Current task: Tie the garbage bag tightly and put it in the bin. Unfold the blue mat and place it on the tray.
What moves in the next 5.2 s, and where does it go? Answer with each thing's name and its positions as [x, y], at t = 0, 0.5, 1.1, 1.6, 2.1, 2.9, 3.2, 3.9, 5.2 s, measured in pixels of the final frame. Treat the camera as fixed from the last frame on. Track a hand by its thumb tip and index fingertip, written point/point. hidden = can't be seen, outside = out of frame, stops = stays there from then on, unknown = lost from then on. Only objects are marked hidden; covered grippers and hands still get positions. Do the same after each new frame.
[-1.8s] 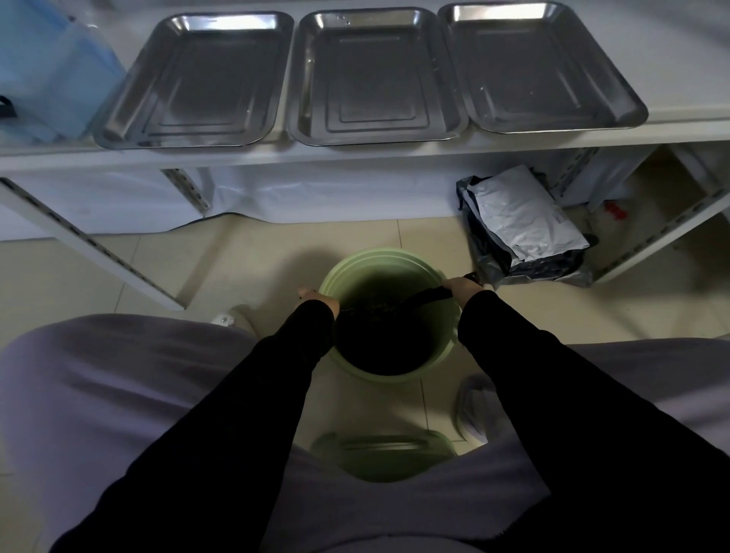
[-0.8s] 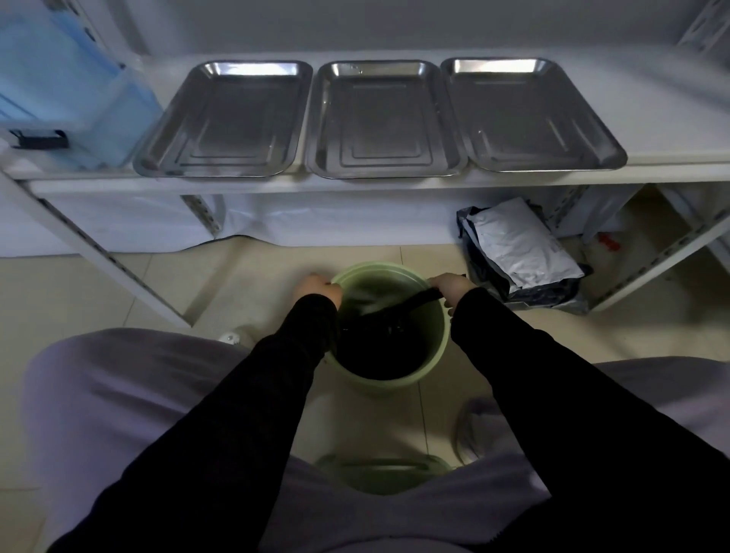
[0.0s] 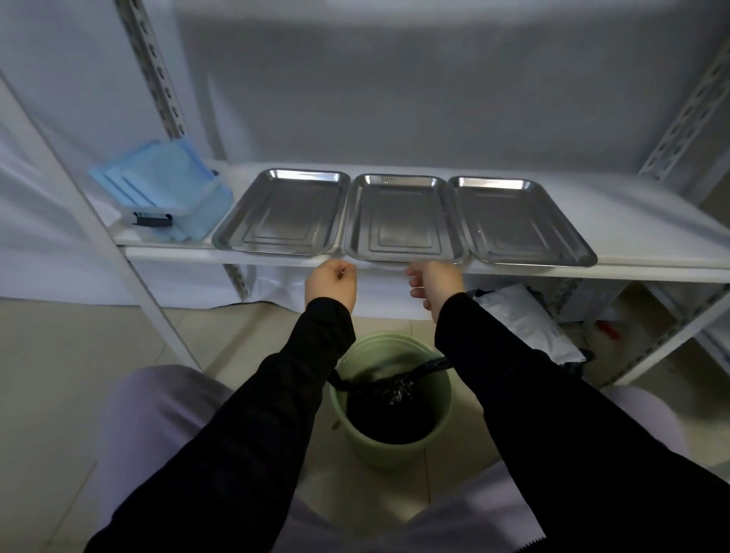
blue and white mat: [165, 185] [165, 185] [165, 185] [165, 185] [175, 182] [232, 154] [291, 163] [324, 166] [390, 234]
left hand: [348, 266]/[351, 267] [321, 208]/[327, 210] [270, 183]/[268, 173] [224, 172]/[218, 161] [172, 176]/[129, 147] [202, 156]/[215, 144] [253, 161]/[262, 156] [301, 150]/[280, 145] [375, 235]/[344, 204]
right hand: [415, 273]/[407, 276] [392, 209]/[387, 206] [344, 165]/[337, 160] [310, 175]/[300, 169] [276, 174]/[268, 169] [270, 153]/[268, 161] [286, 137]/[269, 156] [330, 171]/[322, 160] [454, 183]/[486, 153]

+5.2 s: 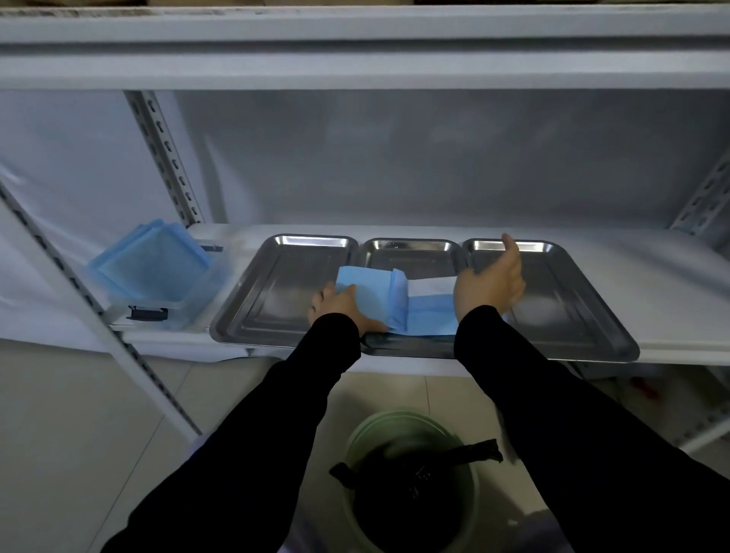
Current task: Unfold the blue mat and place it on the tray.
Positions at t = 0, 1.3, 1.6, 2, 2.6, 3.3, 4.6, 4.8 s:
blue and white mat: [401, 303] [395, 302] [380, 302] [375, 302] [376, 302] [375, 305] [377, 241] [380, 244]
left hand: [385, 324]/[352, 286] [339, 259]/[341, 255] [286, 260]/[283, 220] [318, 290]/[319, 273] [324, 271]/[324, 274] [330, 262]/[332, 268] [342, 243]/[344, 211] [336, 253]/[347, 224]
right hand: [471, 270]/[505, 238] [398, 293]/[386, 285] [400, 301]/[387, 297] [419, 304]/[413, 292] [426, 277]/[424, 279] [419, 260]/[420, 264] [443, 252]/[422, 222] [440, 263]/[420, 226]

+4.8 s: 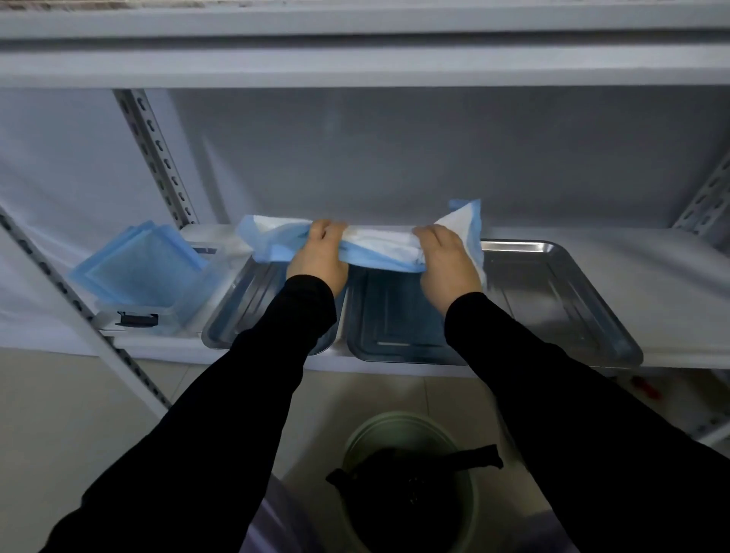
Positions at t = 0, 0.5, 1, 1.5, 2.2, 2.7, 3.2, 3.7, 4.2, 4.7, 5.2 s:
blue and white mat: [376, 247] [375, 282] [384, 290] [382, 324] [390, 324] [385, 303] [385, 301] [389, 310] [386, 315] [416, 296] [423, 291]
left hand: [331, 257]/[342, 226] [338, 312]/[328, 310] [376, 302]/[342, 310] [336, 263]/[336, 273] [355, 271]/[354, 256] [346, 213]/[349, 212] [356, 218]/[350, 206] [333, 183]/[341, 198] [335, 209]/[344, 215] [384, 240]/[359, 239] [347, 228]/[343, 243]
right hand: [438, 266]/[417, 228] [412, 333]/[413, 295] [363, 316]/[378, 301] [405, 306]/[393, 293] [400, 306]/[398, 309] [395, 308]/[384, 302] [445, 222]/[436, 235] [453, 284]/[479, 265] [471, 273]/[477, 269] [467, 209]/[465, 196] [385, 266]/[389, 227]

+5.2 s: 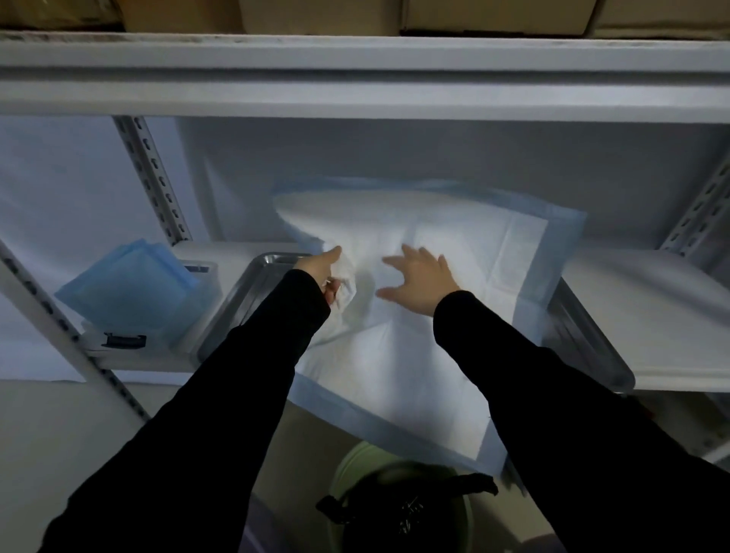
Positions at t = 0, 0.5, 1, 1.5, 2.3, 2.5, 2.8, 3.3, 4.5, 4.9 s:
blue and white mat: [416, 314] [417, 340] [406, 345] [401, 348] [392, 347] [392, 353] [383, 361] [371, 362] [373, 372] [379, 351]
left hand: [340, 250]/[336, 265] [345, 267]/[334, 239] [359, 321]/[354, 311] [340, 350]/[310, 361] [344, 365]/[336, 394] [322, 344]/[325, 352] [354, 302]/[325, 306] [315, 276]/[320, 264] [307, 240]/[269, 192] [361, 265]/[357, 268]
right hand: [378, 288]/[382, 249] [378, 335]/[392, 305] [407, 341]/[404, 343] [408, 316]/[405, 316] [408, 314]/[409, 308] [405, 311]/[406, 311] [376, 320]/[377, 327] [397, 327]/[382, 283] [380, 269]/[388, 292] [363, 275]/[363, 272]

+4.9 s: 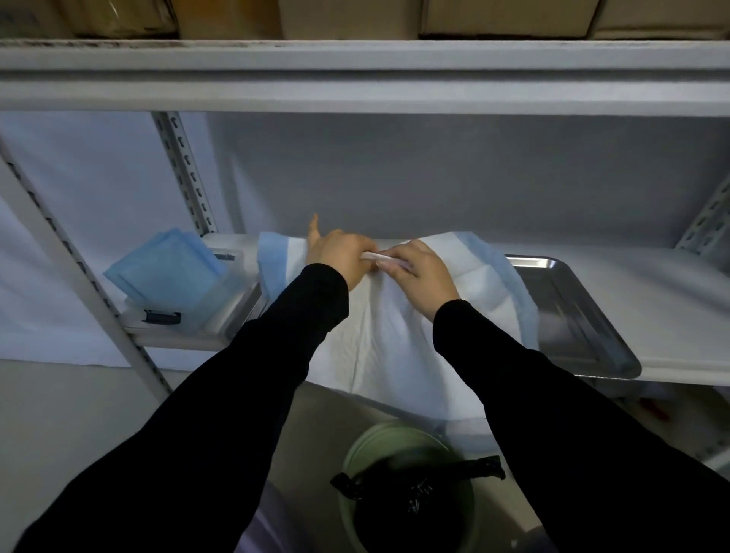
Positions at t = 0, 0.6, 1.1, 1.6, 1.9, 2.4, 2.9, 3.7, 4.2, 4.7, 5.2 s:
blue and white mat: [394, 331] [397, 320] [403, 326] [396, 317] [396, 315] [397, 315] [398, 305] [388, 265] [392, 291] [385, 303] [388, 305]
left hand: [378, 250]/[374, 254] [357, 254]/[353, 251] [359, 249]/[362, 258] [358, 240]/[351, 251] [355, 233]/[345, 245] [362, 234]/[355, 242] [362, 228]/[349, 232] [336, 287]/[340, 283] [337, 297]/[342, 292] [390, 313]/[363, 299] [398, 349]/[372, 311]
right hand: [380, 260]/[379, 258] [418, 259]/[424, 261] [483, 257]/[499, 252] [505, 267]/[506, 250] [519, 263]/[520, 242] [467, 250]/[447, 242] [459, 234]/[456, 234] [451, 286]/[442, 285] [442, 326]/[441, 328] [402, 329]/[416, 317] [420, 329]/[436, 318]

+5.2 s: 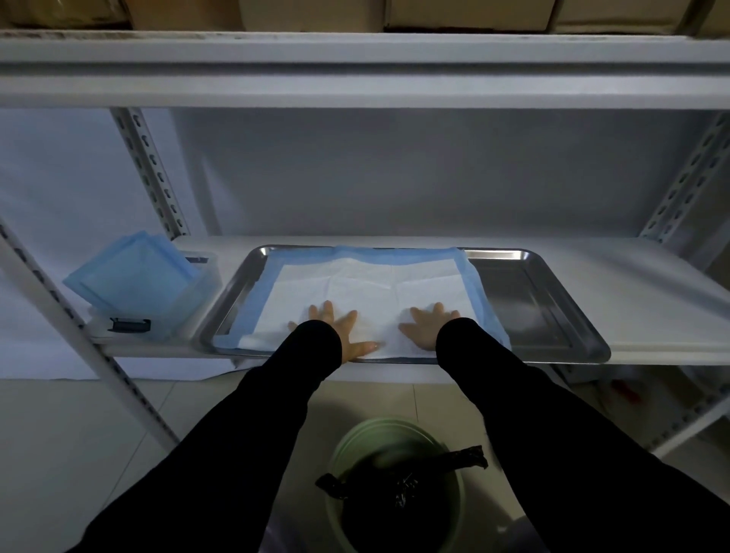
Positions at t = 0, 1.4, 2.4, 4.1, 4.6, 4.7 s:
blue and white mat: [367, 302] [370, 307] [333, 296] [304, 301] stops
left hand: [378, 346]/[351, 309] [454, 327]/[443, 328] [374, 262]/[377, 265] [242, 321]/[214, 301] unknown
right hand: [399, 325]/[415, 313] [502, 309]/[504, 297] [380, 345]/[396, 287] [346, 323]/[355, 312] [356, 318]/[358, 318] [351, 314]/[351, 318]

